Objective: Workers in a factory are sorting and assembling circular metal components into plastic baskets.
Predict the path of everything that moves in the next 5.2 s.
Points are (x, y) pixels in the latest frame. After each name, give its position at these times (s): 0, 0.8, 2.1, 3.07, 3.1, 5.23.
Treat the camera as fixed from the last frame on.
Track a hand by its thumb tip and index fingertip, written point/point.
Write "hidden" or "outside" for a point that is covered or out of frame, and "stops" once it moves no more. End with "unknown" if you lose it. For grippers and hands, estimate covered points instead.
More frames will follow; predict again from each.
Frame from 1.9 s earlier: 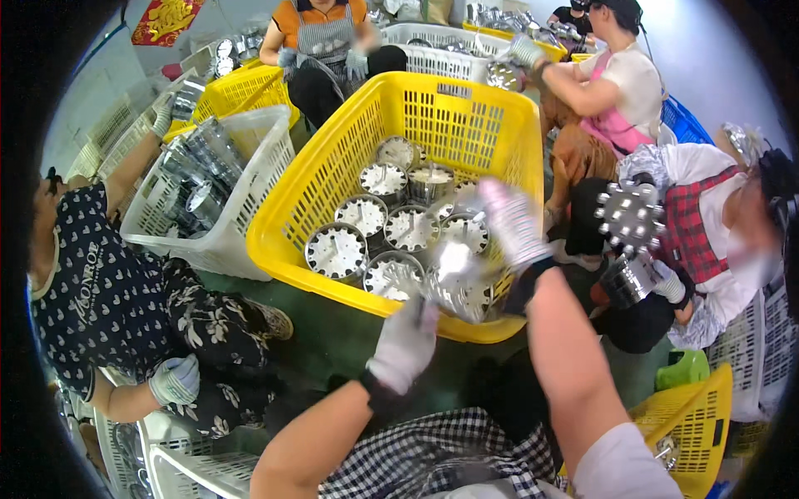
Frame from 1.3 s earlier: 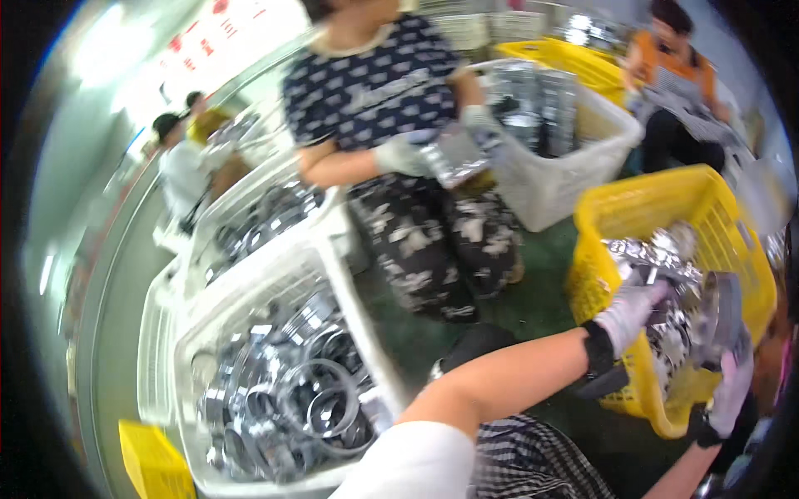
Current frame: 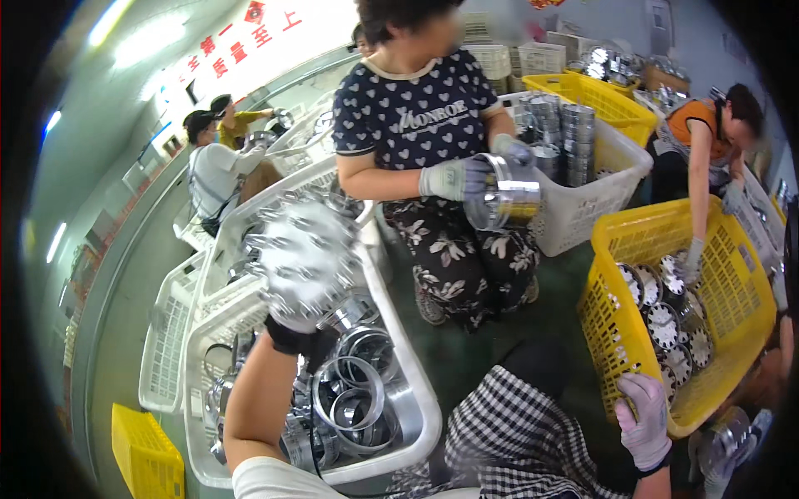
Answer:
spiked metal disc: (303, 256) (686, 459) hidden hidden hidden hidden
ribbed metal ring: hidden hidden hidden (667, 342) (666, 347) (673, 357)
ribbed metal ring: hidden hidden hidden (680, 353) (677, 358) (689, 322)
spiked metal disc: hidden hidden (651, 387) (689, 360) (689, 365) (696, 305)
left hand: (323, 280)/(320, 262) (651, 367)/(653, 358) (644, 269)/(644, 263) (660, 301)/(661, 295) (659, 301)/(660, 296) (636, 353)/(646, 336)
right hand: (621, 409)/(627, 388) (686, 484)/(679, 463) (653, 384)/(662, 387) (700, 373)/(701, 384) (698, 371)/(698, 382) (710, 344)/(694, 349)

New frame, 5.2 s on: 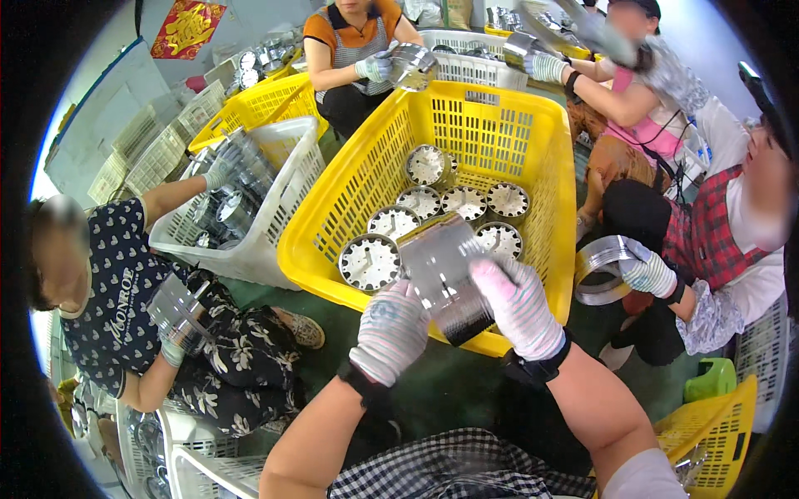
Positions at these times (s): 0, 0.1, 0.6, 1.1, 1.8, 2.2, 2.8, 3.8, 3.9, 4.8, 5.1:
ribbed metal ring: (457, 299) (459, 300) (405, 285) (412, 279) (385, 276) (389, 284) (424, 294) (380, 160) (335, 183) hidden hidden
ribbed metal ring: (439, 252) (447, 249) (375, 310) (371, 290) (348, 300) (349, 308) (355, 347) (331, 247) (331, 252) (383, 252) (552, 191)
spiked metal disc: (432, 230) (441, 226) (403, 290) hidden hidden hidden (346, 309) (342, 259) (342, 264) (415, 314) (387, 292)
left hand: (422, 323)/(418, 296) (421, 313)/(421, 294) (376, 272)/(398, 266) (346, 280)/(367, 267) (341, 284)/(368, 267) (340, 284)/(372, 273) (356, 309)/(362, 282) (423, 318)/(407, 291) (422, 318)/(406, 291) (394, 315)/(380, 287) (400, 303)/(385, 273)
right hand: (477, 267)/(466, 282) (483, 248)/(466, 266) (445, 352)/(459, 341) (442, 337)/(440, 319) (450, 334)/(442, 294) (448, 343)/(439, 316) (471, 328)/(464, 315) (484, 269)/(471, 238) (461, 285)/(445, 247) (381, 215)/(411, 224) (608, 156)/(596, 172)

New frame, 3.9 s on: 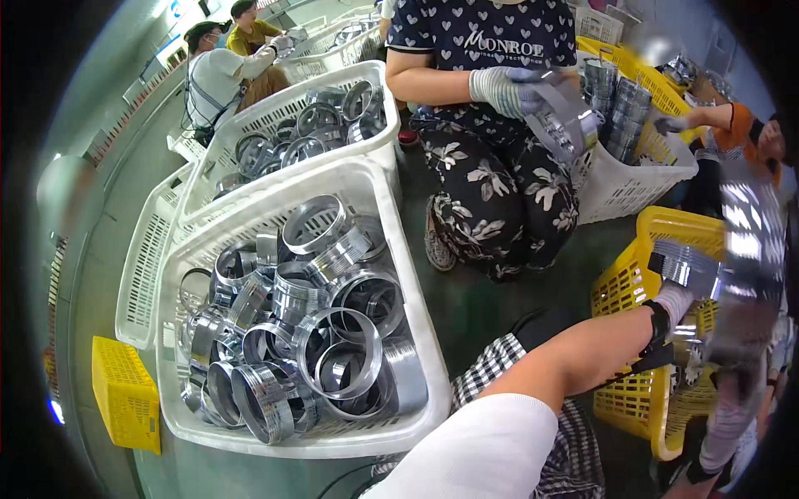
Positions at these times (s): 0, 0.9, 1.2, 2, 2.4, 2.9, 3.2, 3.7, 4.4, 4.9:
ribbed metal ring: (689, 268) (723, 319) (750, 401) (669, 397) (390, 58) hidden hidden hidden hidden hidden
spiked metal disc: (680, 279) (660, 353) (668, 322) hidden hidden (695, 361) (684, 455) hidden hidden hidden
ribbed metal ring: hidden hidden hidden hidden hidden hidden hidden hidden (672, 383) (631, 379)
ribbed metal ring: hidden hidden hidden hidden hidden hidden hidden hidden (669, 397) (634, 391)
spiked metal disc: hidden hidden hidden hidden hidden hidden hidden hidden (668, 409) (639, 399)
left hand: (667, 362)/(676, 338) (658, 337)/(667, 314) (667, 337)/(676, 313) (673, 367)/(686, 340) (695, 390)/(712, 364) (672, 383)/(690, 372) (661, 449)/(667, 448) (690, 406)/(694, 401) (686, 321)/(685, 317) (684, 329)/(681, 323)
right hand: (722, 380)/(731, 357) (746, 311)/(733, 327) unknown

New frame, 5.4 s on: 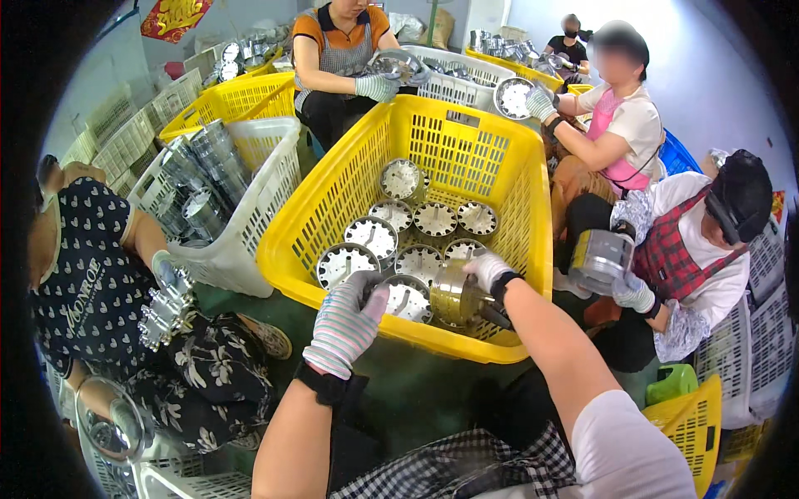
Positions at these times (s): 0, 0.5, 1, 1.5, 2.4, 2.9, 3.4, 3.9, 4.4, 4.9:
ribbed metal ring: (444, 292) (391, 236) (374, 298) (397, 334) (392, 332) (398, 338) (404, 338) (404, 335) (408, 342) (436, 245)
ribbed metal ring: (461, 296) (398, 282) (351, 319) (381, 288) (363, 297) (366, 304) (372, 304) (372, 301) (379, 298) (345, 328)
spiked metal disc: (476, 297) (458, 291) (428, 282) (374, 264) (354, 270) (359, 277) (367, 278) (367, 273) (370, 274) (350, 294)
left hand: (385, 293)/(380, 288) (428, 316)/(423, 277) (342, 311)/(353, 290) (406, 346)/(402, 319) (380, 342)/(384, 317) (376, 346)/(376, 328) (366, 338)/(377, 309) (387, 343)/(386, 322) (387, 352)/(394, 331) (376, 325)/(377, 288)
right hand: (464, 274)/(470, 271) (482, 264)/(460, 234) (421, 339)/(419, 324) (424, 315)/(413, 334) (436, 360)/(422, 337) (438, 375)/(420, 348) (451, 374)/(438, 353) (445, 366)/(427, 341) (436, 371)/(428, 334) (471, 305)/(465, 292)

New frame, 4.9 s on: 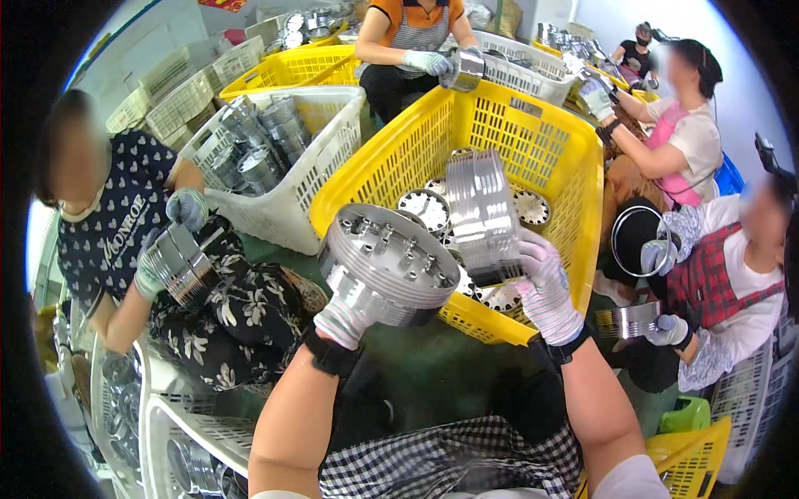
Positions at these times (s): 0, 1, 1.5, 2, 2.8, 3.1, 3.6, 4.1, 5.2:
ribbed metal ring: (484, 218) outside hidden hidden hidden hidden hidden hidden hidden
ribbed metal ring: (385, 284) (424, 219) (408, 233) (548, 240) (620, 403) (573, 391) (584, 366) (596, 333) (466, 244)
spiked metal disc: (395, 249) hidden hidden (403, 274) (528, 255) (540, 271) hidden hidden hidden
left hand: (414, 286)/(422, 250) (421, 241)/(415, 234) (431, 267)/(423, 270) (393, 260)/(407, 249) (488, 252)/(482, 246) (496, 268)/(486, 250) outside/(683, 472) (534, 326)/(532, 274) (463, 295)/(435, 243)
right hand: (509, 283)/(505, 268) (264, 417)/(198, 339) (414, 232)/(432, 231) (606, 231)/(585, 229) (576, 456)/(586, 447) (541, 434)/(543, 434) (555, 445)/(559, 430) (583, 412)/(585, 403) (473, 347)/(472, 323)

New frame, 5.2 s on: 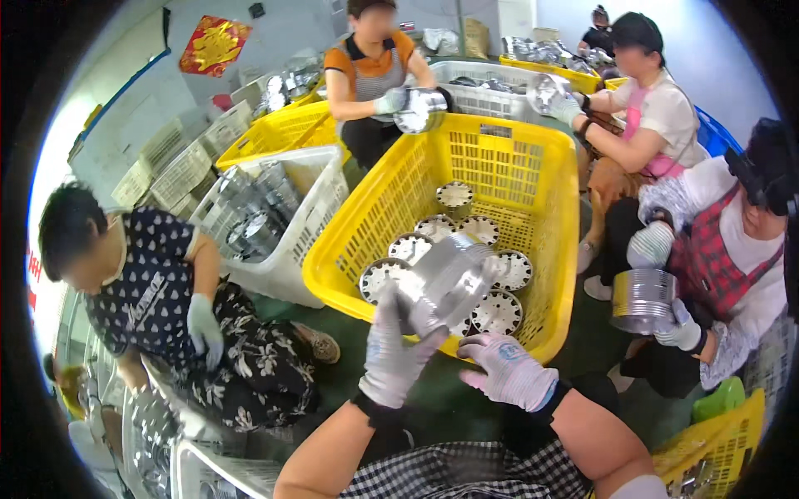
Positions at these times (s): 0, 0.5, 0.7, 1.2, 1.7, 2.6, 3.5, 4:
ribbed metal ring: (447, 284) (457, 274) (453, 286) (126, 425) hidden hidden hidden hidden
metal ring and disc assembly: (383, 281) (383, 281) (383, 281) (383, 281) (383, 281) (397, 294) (493, 256) (493, 280)
left hand: (450, 333)/(418, 287) (433, 281)/(423, 275) (427, 298)/(423, 291) (163, 454)/(169, 444) (309, 289)/(325, 268) (391, 273)/(382, 272) (442, 271)/(448, 276) (480, 345)/(468, 292)
right hand: (469, 380)/(468, 357) (502, 360)/(495, 343) (504, 354)/(498, 338) (496, 375)/(489, 357) (484, 376)/(480, 355) (465, 410)/(465, 385) (533, 291)/(546, 262) (528, 275)/(513, 276)

